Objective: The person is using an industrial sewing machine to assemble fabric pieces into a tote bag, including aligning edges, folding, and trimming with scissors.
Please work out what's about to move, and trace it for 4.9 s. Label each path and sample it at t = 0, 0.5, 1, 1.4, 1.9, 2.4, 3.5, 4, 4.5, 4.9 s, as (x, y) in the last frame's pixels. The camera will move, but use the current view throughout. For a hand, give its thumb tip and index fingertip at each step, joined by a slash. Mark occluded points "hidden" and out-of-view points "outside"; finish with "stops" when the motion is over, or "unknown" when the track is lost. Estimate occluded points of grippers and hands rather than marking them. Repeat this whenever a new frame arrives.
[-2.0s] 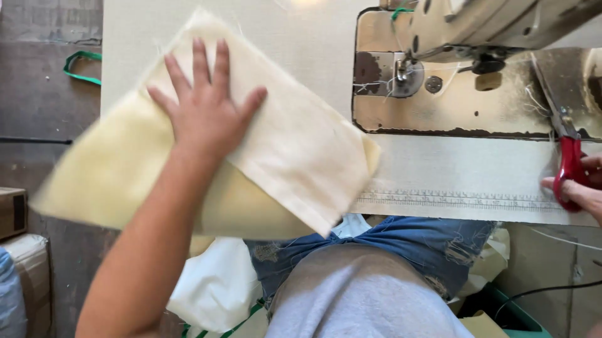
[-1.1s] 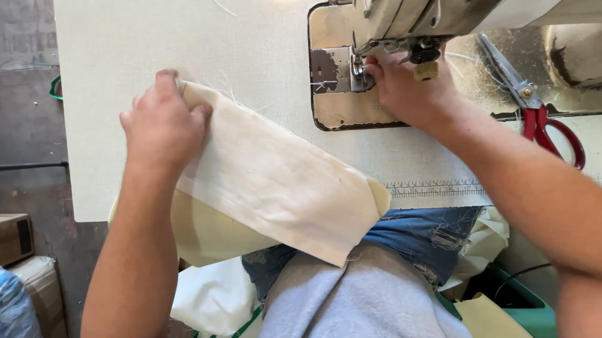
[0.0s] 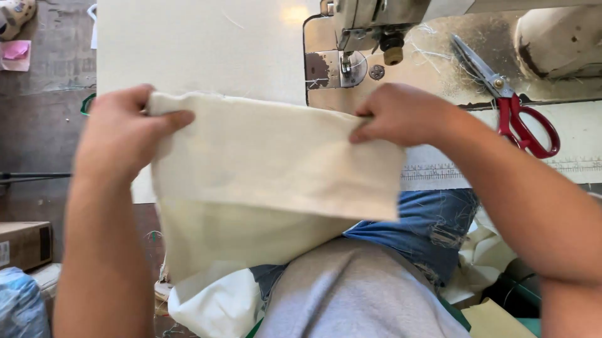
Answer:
cream tote bag fabric panel with yellow lining and green strap: (268, 183) (286, 164) (281, 158) (279, 155) (275, 156) (276, 156) (291, 160) (283, 162) (243, 161) (244, 159)
left hand: (187, 122)/(165, 130) (252, 113)/(249, 68) (340, 160)/(338, 115) (344, 165)/(345, 117) (345, 164)/(345, 117) (344, 165)/(343, 117) (239, 119)/(225, 87) (241, 128)/(213, 96) (305, 140)/(308, 101) (339, 158)/(333, 114)
right hand: (354, 142)/(374, 141) (397, 133)/(407, 135) (373, 142)/(380, 139) (380, 127)/(397, 103) (366, 127)/(389, 117) (385, 128)/(406, 107) (355, 170)/(364, 126) (347, 167)/(356, 123) (312, 152)/(313, 110) (371, 138)/(382, 98)

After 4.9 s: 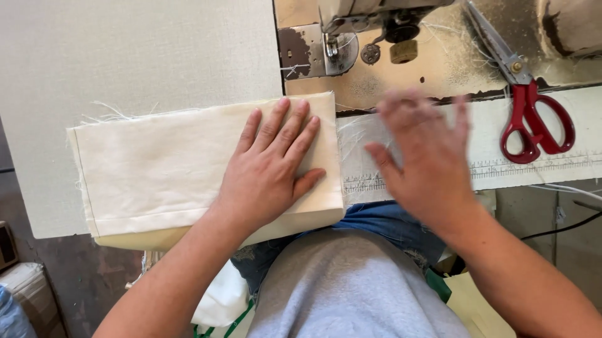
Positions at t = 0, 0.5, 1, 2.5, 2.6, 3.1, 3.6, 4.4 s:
cream tote bag fabric panel with yellow lining and green strap: (209, 183) (218, 163) (217, 149) (222, 161) (226, 164) (228, 154) (225, 155) (213, 143)
left hand: (326, 171)/(317, 116) (334, 146)/(324, 87) (332, 130)/(321, 69) (260, 148)/(266, 122) (190, 132)/(167, 93) (120, 169)/(57, 152) (338, 157)/(337, 137) (335, 173)/(334, 134)
right hand: (365, 149)/(378, 98) (330, 149)/(327, 99) (330, 131)/(324, 79) (339, 190)/(342, 158) (339, 204)/(354, 174) (348, 220)/(345, 213) (350, 221)/(340, 218) (335, 225)/(326, 222)

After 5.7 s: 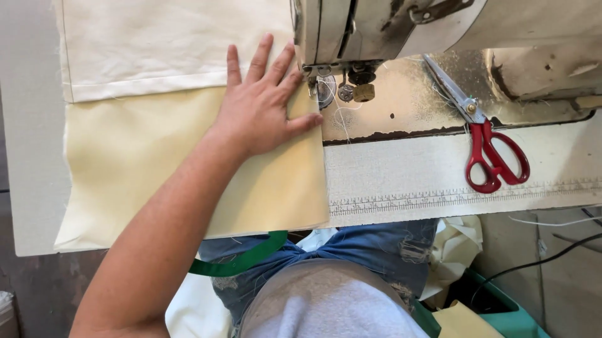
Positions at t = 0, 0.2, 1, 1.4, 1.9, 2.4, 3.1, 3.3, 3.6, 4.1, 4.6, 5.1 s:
cream tote bag fabric panel with yellow lining and green strap: (193, 108) (190, 112) (121, 148) (135, 207) (137, 209) (124, 210) (89, 153) (95, 161) (83, 145) (116, 134) (114, 140) (67, 311)
red-handled scissors: (478, 123) (478, 123) (478, 123) (470, 140) (275, 243) (211, 154) (492, 121) (476, 93) (486, 88) stops
left hand: (325, 114)/(302, 65) (325, 122)/(296, 63) (240, 133)/(221, 79) (244, 174)/(213, 124) (244, 173)/(210, 128) (247, 198)/(209, 147) (164, 138)/(140, 79) (193, 116)/(183, 77) (191, 78)/(168, 30) (233, 109)/(230, 53) (154, 269)/(152, 226) outside

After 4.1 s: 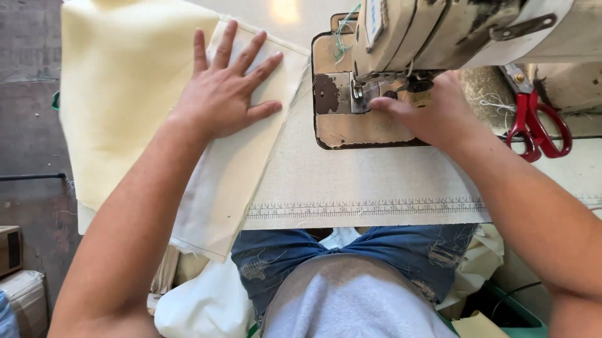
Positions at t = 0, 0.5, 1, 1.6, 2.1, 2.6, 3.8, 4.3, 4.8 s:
cream tote bag fabric panel with yellow lining and green strap: (179, 122) (174, 128) (141, 274) outside (320, 204) (317, 203) (304, 182) stops
left hand: (283, 105)/(282, 53) (198, 249)/(202, 209) outside outside (249, 139)/(212, 106) (284, 136)/(259, 90) (364, 169)/(362, 107) (370, 170)/(368, 106) (371, 174)/(368, 111)
right hand: (373, 106)/(411, 103) (432, 87)/(446, 86) (293, 197)/(265, 180) outside (402, 136)/(408, 115) (364, 169)/(373, 120) (360, 139)/(362, 92) outside outside

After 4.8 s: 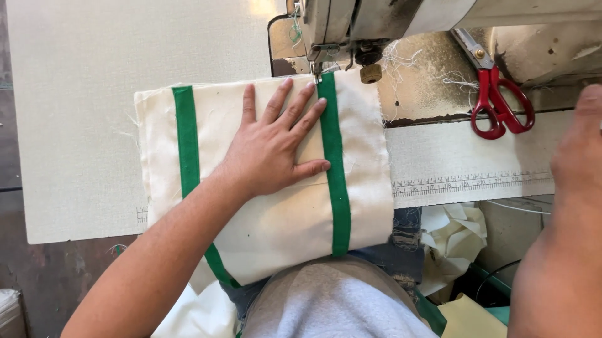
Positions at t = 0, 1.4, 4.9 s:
cream tote bag fabric panel with yellow lining and green strap: (265, 177) (257, 146) (109, 57)
left hand: (332, 164)/(326, 98) (318, 138)/(313, 81) (186, 62)/(186, 37)
right hand: (589, 110)/(590, 84) (325, 174)/(322, 123) (260, 140)/(260, 112)

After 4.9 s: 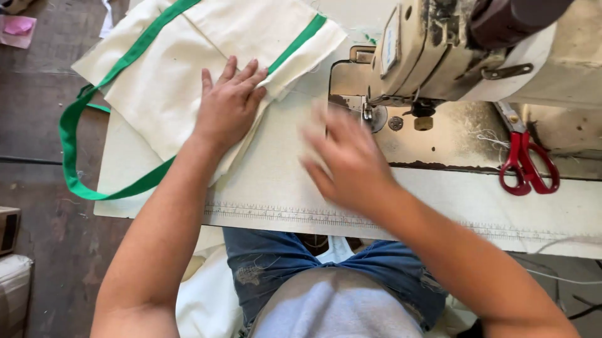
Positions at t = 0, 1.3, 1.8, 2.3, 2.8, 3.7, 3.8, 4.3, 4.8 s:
cream tote bag fabric panel with yellow lining and green strap: (207, 75) (233, 127) (235, 139) (229, 144) (221, 155) (222, 156) (222, 155) (195, 121) (187, 110)
red-handled scissors: (518, 133) (518, 133) (518, 133) (522, 148) (388, 266) (358, 234) (356, 230) (524, 153) (522, 140)
left hand: (265, 89)/(268, 69) (262, 198)/(276, 136) (308, 192)/(284, 129) (335, 209)/(330, 154) (336, 212)/(309, 147) (333, 222)/(306, 153) (334, 223)/(307, 153) (285, 120)/(266, 77) (254, 108)/(237, 70)
right hand: (313, 163)/(317, 139) (415, 159)/(425, 154) (423, 164)/(447, 137) (522, 187)/(533, 172) (397, 303)/(409, 311) (358, 269)/(372, 277) (356, 264)/(372, 271) (503, 183)/(529, 179) (275, 161)/(282, 114)

